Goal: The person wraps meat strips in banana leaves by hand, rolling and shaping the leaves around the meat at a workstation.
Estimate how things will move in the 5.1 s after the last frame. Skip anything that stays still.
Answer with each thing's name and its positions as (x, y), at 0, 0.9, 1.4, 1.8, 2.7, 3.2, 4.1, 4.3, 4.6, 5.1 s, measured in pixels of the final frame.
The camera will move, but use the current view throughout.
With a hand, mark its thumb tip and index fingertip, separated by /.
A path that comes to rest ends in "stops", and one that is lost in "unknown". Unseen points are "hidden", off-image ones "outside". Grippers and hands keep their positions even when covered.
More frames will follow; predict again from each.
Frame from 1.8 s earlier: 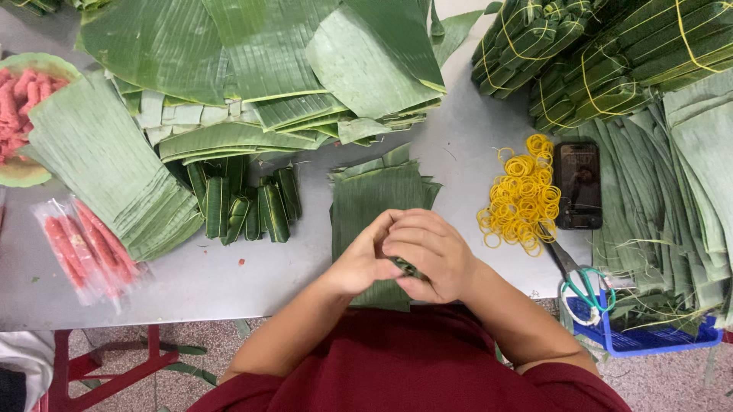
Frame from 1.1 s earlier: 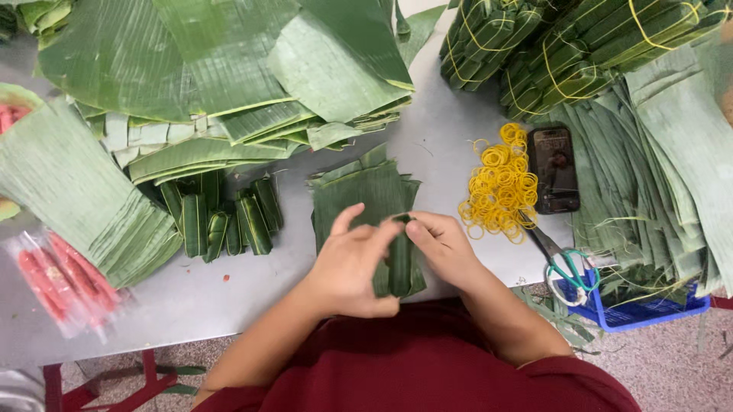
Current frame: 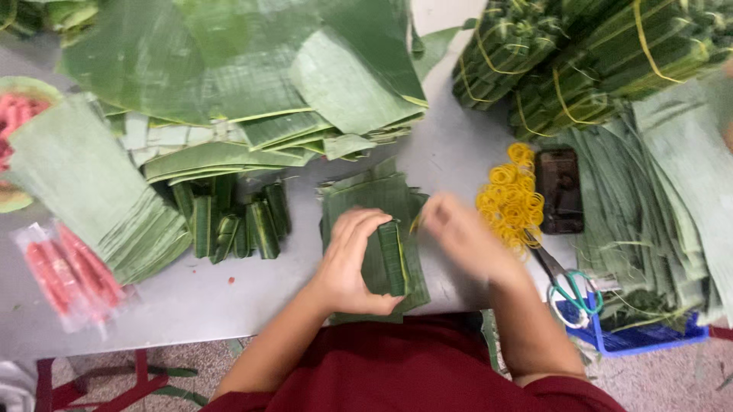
small banana leaf parcel: (393, 259) (350, 251) (362, 261) (361, 242) (288, 229) stops
large glossy banana leaf: (258, 63) (258, 63) (258, 63) (258, 63) (258, 63) (258, 63) (302, 75) (324, 125) (319, 165) (354, 143)
pale banana leaf piece: (346, 82) (346, 82) (346, 82) (346, 82) (346, 82) (398, 58) hidden hidden hidden hidden
dark banana leaf piece: (384, 44) (384, 44) (384, 44) (384, 44) (411, 31) hidden hidden hidden hidden hidden
yellow rubber band: (415, 223) (351, 251) (371, 256) (365, 235) hidden hidden hidden hidden hidden hidden
left hand: (394, 293)/(385, 220) (355, 285)/(369, 221) (375, 267)/(347, 239) (386, 271)/(350, 201) (243, 258)/(237, 216) (252, 137)/(247, 105) (279, 136)/(279, 117) (339, 222)/(333, 201) (259, 215)/(275, 195) (202, 208)/(219, 189)
right hand: (432, 220)/(431, 217) (362, 289)/(367, 283) (378, 236)/(372, 197) (373, 271)/(362, 234) (425, 70)/(428, 47) (417, 91)/(407, 86) (405, 148)/(373, 161) (368, 169)/(349, 177) (335, 236)/(344, 239) (377, 254)/(366, 259)

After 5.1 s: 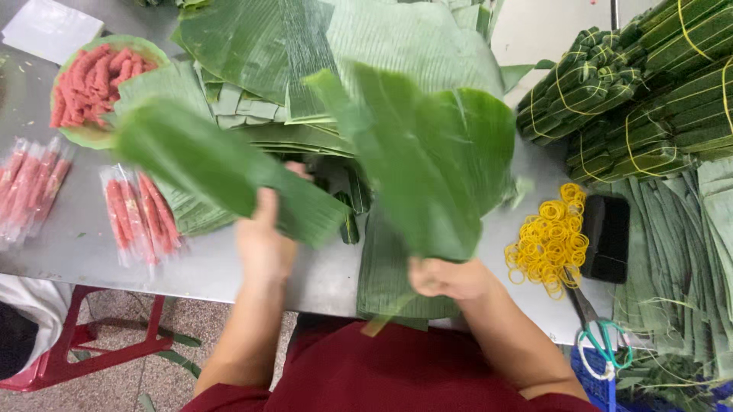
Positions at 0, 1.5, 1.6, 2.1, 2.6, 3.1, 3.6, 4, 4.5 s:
banana leaf wrapper: (229, 169) (233, 188) (219, 181) (258, 195) (410, 265) (401, 314) (423, 229) (406, 245) (411, 243)
large glossy banana leaf: (424, 154) (426, 80) stops
narrow dark banana leaf strip: (307, 57) (297, 56) (307, 54) (292, 65) (463, 237) hidden hidden hidden hidden
plastic-wrapped pink meat strip: hidden hidden hidden hidden hidden hidden hidden (106, 205) (379, 260)
left hand: (268, 186)/(283, 172) (258, 205)/(256, 174) (260, 206)/(261, 174) (231, 196)/(277, 175) (405, 269)/(421, 260) (419, 296)/(425, 294) (123, 224)/(120, 205) (109, 221)/(93, 223) (370, 257)/(379, 251)
right hand: (420, 264)/(407, 267) (306, 121)/(314, 75) (312, 135)/(324, 88) (313, 132)/(316, 126) (424, 296)/(410, 253) (410, 284)/(425, 274) (426, 273)/(414, 258) (402, 291)/(388, 271) (417, 275)/(409, 264)

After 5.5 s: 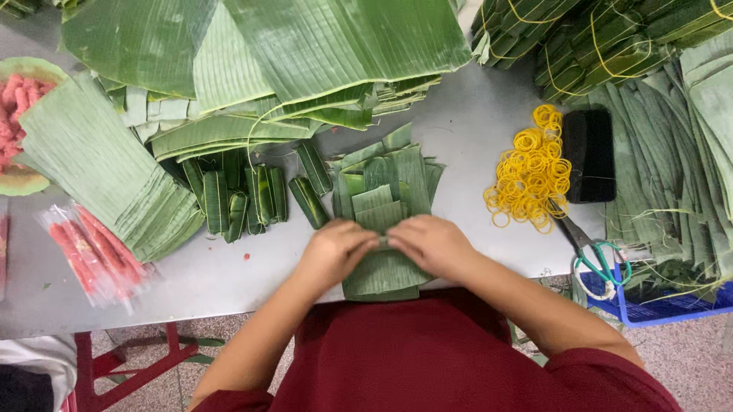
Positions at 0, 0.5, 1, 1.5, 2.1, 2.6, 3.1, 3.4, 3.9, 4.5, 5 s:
banana leaf wrapper: (380, 223) (382, 212) (378, 226) (382, 219) (382, 211) (377, 189) (382, 226) (361, 212) (350, 204) (401, 240) (396, 246)
left hand: (376, 248)/(376, 234) (378, 229)/(374, 215) (365, 295)/(371, 277) (373, 227)/(370, 220) (376, 219)/(372, 209) (372, 205)/(367, 176) (388, 237)/(385, 208) (348, 198)/(355, 192) (345, 176)/(352, 171) (405, 256)/(402, 190) (410, 285)/(403, 213)
right hand: (392, 249)/(388, 237) (395, 231)/(390, 215) (397, 249)/(388, 231) (394, 237)/(396, 219) (393, 230)/(389, 212) (393, 206)/(382, 181) (401, 207)/(381, 185) (412, 230)/(407, 214) (517, 268)/(501, 234) (405, 270)/(403, 212) (409, 297)/(397, 251)

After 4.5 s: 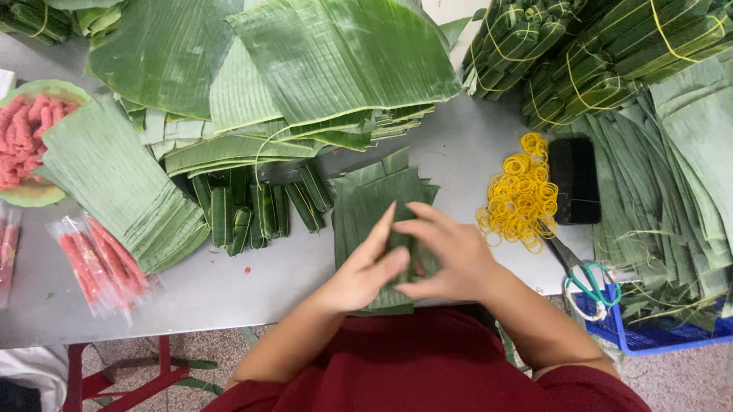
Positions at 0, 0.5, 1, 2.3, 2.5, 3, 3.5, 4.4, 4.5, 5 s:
banana leaf wrapper: (402, 252) (396, 257) hidden (391, 258) (402, 263) (405, 265) (344, 217) (387, 239) (391, 256) (344, 270)
yellow rubber band: hidden hidden hidden hidden (539, 192) (411, 238) (371, 249) (376, 234) (401, 249) hidden
left hand: (406, 267)/(404, 206) (410, 295)/(404, 228) (387, 294)/(425, 259) (401, 293)/(382, 221) (405, 297)/(393, 223) (399, 295)/(393, 221) (355, 245)/(360, 198) (410, 275)/(374, 204) (408, 290)/(387, 213) (343, 304)/(342, 229)
right hand: (405, 282)/(404, 225) (408, 306)/(398, 260) (392, 305)/(394, 287) (535, 189)/(540, 187) (534, 190)/(538, 190) (416, 259)/(411, 262) (394, 290)/(397, 279) (397, 273)/(382, 245) (401, 274)/(383, 239) (377, 226)/(379, 233)

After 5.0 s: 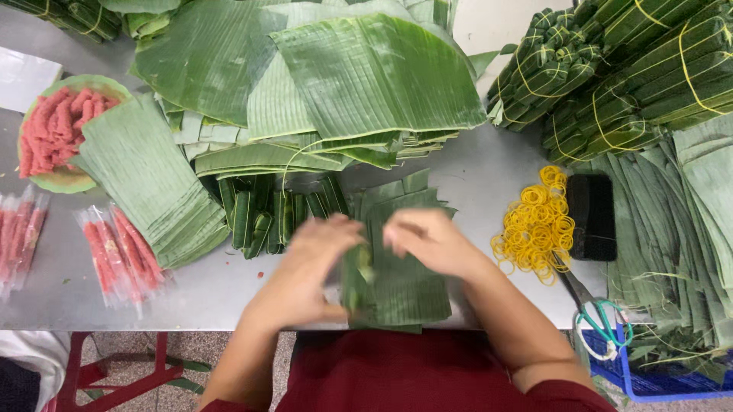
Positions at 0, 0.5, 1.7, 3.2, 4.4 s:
banana leaf wrapper: (359, 278) (299, 214) stops
large glossy banana leaf: (376, 76) (377, 67) (337, 148) (315, 189) (339, 209)
left hand: (355, 312)/(360, 238) (316, 219)/(335, 212) (285, 192)/(310, 178) (340, 223)/(337, 199) (332, 195)/(347, 197)
right hand: (391, 237)/(393, 244) (372, 133)/(371, 118) (388, 223)/(372, 216) (385, 273)/(400, 230) (433, 279)/(416, 258)

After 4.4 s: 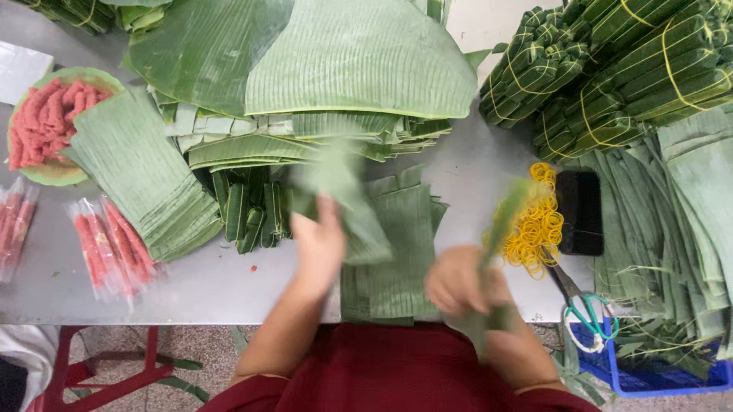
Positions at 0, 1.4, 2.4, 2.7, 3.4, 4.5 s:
large glossy banana leaf: (341, 206) (305, 232) (400, 297) (412, 232) (398, 242) (403, 235)
left hand: (334, 191)/(349, 195) (349, 268)/(364, 253) (408, 298)/(408, 287) (159, 231)/(156, 223) (216, 229)/(211, 212) (398, 260)/(398, 249)
right hand: (433, 275)/(416, 255) (424, 91)/(448, 60) (404, 288)/(400, 269) (422, 272)/(406, 259) (388, 288)/(387, 256) (411, 261)/(411, 249)

